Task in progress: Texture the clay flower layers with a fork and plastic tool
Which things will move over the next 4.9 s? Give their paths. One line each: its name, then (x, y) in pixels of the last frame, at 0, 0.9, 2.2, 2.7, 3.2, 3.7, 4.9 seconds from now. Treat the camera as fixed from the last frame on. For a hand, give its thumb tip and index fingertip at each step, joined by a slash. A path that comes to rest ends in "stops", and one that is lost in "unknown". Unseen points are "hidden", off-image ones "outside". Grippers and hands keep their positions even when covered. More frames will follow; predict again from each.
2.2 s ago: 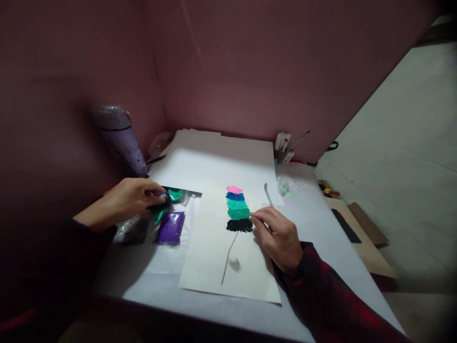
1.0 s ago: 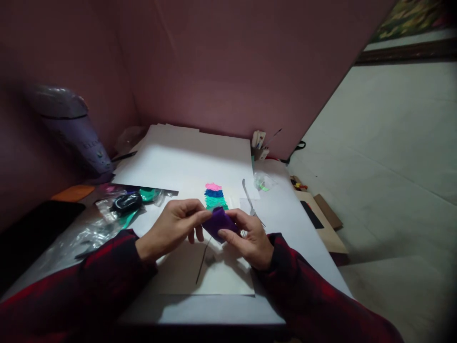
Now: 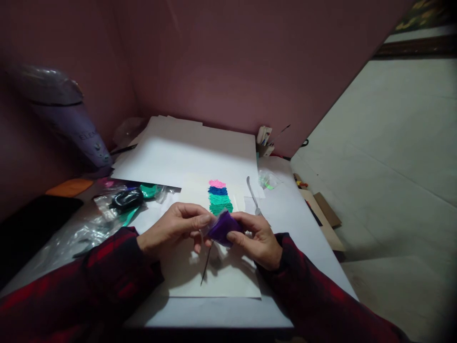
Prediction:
purple clay in clear plastic packet: (223, 228) (226, 230) (225, 217) (231, 223) (234, 227) (230, 228) (230, 239)
left hand: (212, 217)/(215, 228) (214, 227)/(216, 229) (220, 244)/(215, 256) (215, 232)/(212, 242) (219, 238)/(231, 231) (211, 225)/(219, 212) (216, 239)/(225, 226)
right hand: (229, 235)/(222, 222) (231, 235)/(223, 220) (231, 244)/(228, 248) (238, 240)/(241, 253) (230, 246)/(231, 261) (235, 235)/(229, 207) (241, 232)/(232, 216)

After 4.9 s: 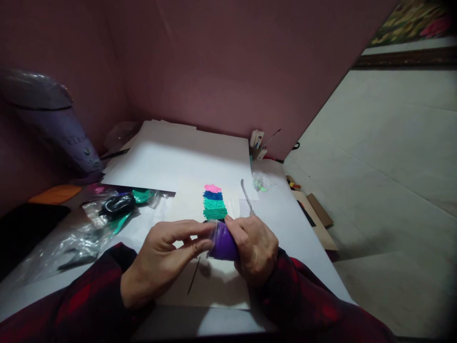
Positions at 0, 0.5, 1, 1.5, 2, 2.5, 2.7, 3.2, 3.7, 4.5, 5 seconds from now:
purple clay in clear plastic packet: (224, 242) (227, 280) (229, 276) (226, 270) (229, 249) (229, 249) (231, 241) (228, 246) (229, 243) stops
left hand: (210, 243)/(219, 229) (216, 290)/(222, 307) (211, 285)/(233, 268) (214, 282)/(219, 290) (216, 256)/(225, 256) (220, 260)/(224, 269) (220, 252)/(227, 243) (221, 262)/(220, 261) (217, 244)/(224, 240) (218, 247)/(227, 240) (218, 246)/(225, 244)

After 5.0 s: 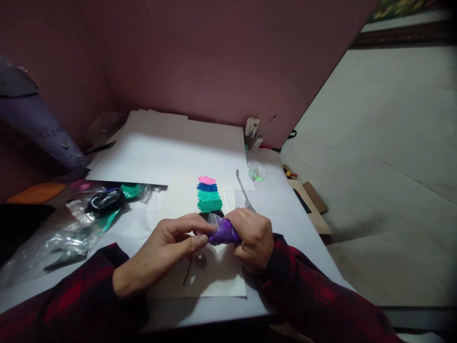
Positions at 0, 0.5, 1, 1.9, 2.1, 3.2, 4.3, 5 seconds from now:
left hand: (210, 239)/(218, 236) (213, 239)/(213, 235) (213, 245)/(205, 248) (214, 242)/(208, 235) (213, 239)/(211, 236) (213, 244)/(216, 224) (210, 240)/(204, 242) (203, 232)/(212, 229)
right hand: (237, 235)/(226, 229) (236, 224)/(232, 227) (234, 224)/(229, 226) (233, 236)/(224, 231) (234, 235)/(226, 233) (228, 236)/(225, 236) (230, 246)/(222, 239) (235, 238)/(224, 232)

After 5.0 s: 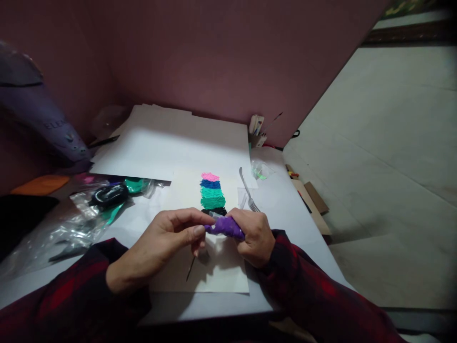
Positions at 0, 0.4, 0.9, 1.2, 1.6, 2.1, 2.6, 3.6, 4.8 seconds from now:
purple clay in clear plastic packet: (228, 227) (225, 231) (225, 231) (224, 234) (224, 231) (225, 236) (228, 226) (226, 229) (232, 221)
small piece of purple clay: hidden hidden hidden hidden hidden hidden (202, 221) (197, 226) (183, 214)
left hand: (209, 228)/(217, 225) (211, 231)/(215, 231) (217, 236)/(216, 238) (213, 227)/(214, 227) (213, 235)/(220, 230) (212, 236)/(220, 234) (208, 229)/(212, 213) (207, 230)/(212, 226) (193, 200)/(201, 205)
right hand: (238, 235)/(227, 229) (239, 238)/(225, 230) (239, 238)/(226, 228) (238, 240)/(225, 233) (237, 239)/(225, 231) (233, 243)/(224, 237) (233, 235)/(230, 234) (235, 240)/(224, 233) (238, 231)/(230, 224)

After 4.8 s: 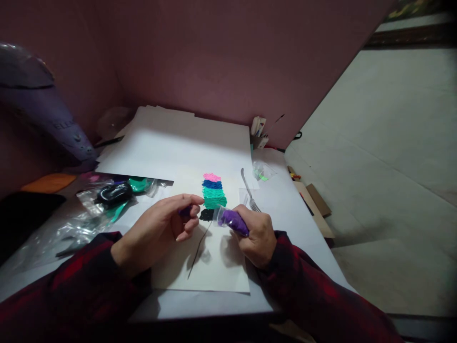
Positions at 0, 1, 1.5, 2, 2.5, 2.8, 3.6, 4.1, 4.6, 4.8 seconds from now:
purple clay in clear plastic packet: (233, 221) (234, 221) (231, 224) (229, 229) (229, 235) (228, 240) (226, 244) (227, 241) (226, 240) (227, 236)
small piece of purple clay: (186, 212) (197, 204) hidden hidden hidden hidden (202, 236) (203, 233) (203, 241) (201, 234)
left hand: (196, 199)/(203, 204) (195, 199)/(207, 200) (206, 214)/(208, 217) (214, 230)/(222, 225) (217, 234)/(228, 229) (216, 237)/(225, 234) (215, 236)/(221, 238) (215, 239)/(224, 231) (214, 243)/(220, 246) (212, 234)/(215, 238)
right hand: (239, 231)/(231, 224) (239, 230)/(233, 224) (236, 231)/(229, 226) (238, 239)/(226, 230) (235, 241)/(223, 234) (235, 243)/(225, 237) (229, 245)/(225, 242) (231, 244)/(224, 240) (233, 244)/(226, 241) (237, 242)/(225, 236)

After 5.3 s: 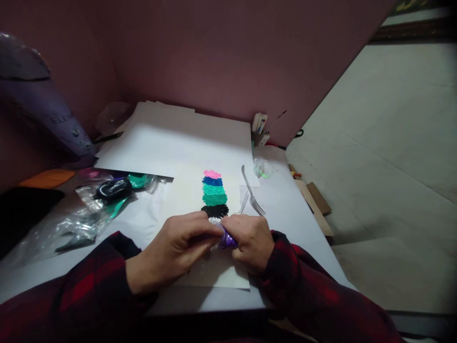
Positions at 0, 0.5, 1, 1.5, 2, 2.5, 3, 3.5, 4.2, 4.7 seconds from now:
purple clay in clear plastic packet: (227, 238) (227, 235) (225, 224) stops
small piece of purple clay: (197, 227) (194, 223) (190, 219) (202, 225) (205, 223) (194, 222) (189, 213) hidden hidden hidden
left hand: (215, 237)/(226, 237) (215, 232)/(222, 236) (212, 218)/(207, 225) (207, 214)/(210, 215) (209, 218)/(212, 216) (212, 230)/(214, 226) (206, 214)/(204, 215) (204, 209)/(207, 218) (204, 209)/(203, 220) (203, 207)/(210, 213)
right hand: (233, 239)/(226, 236) (235, 238)/(230, 235) (239, 233)/(228, 227) (243, 231)/(231, 222) stops

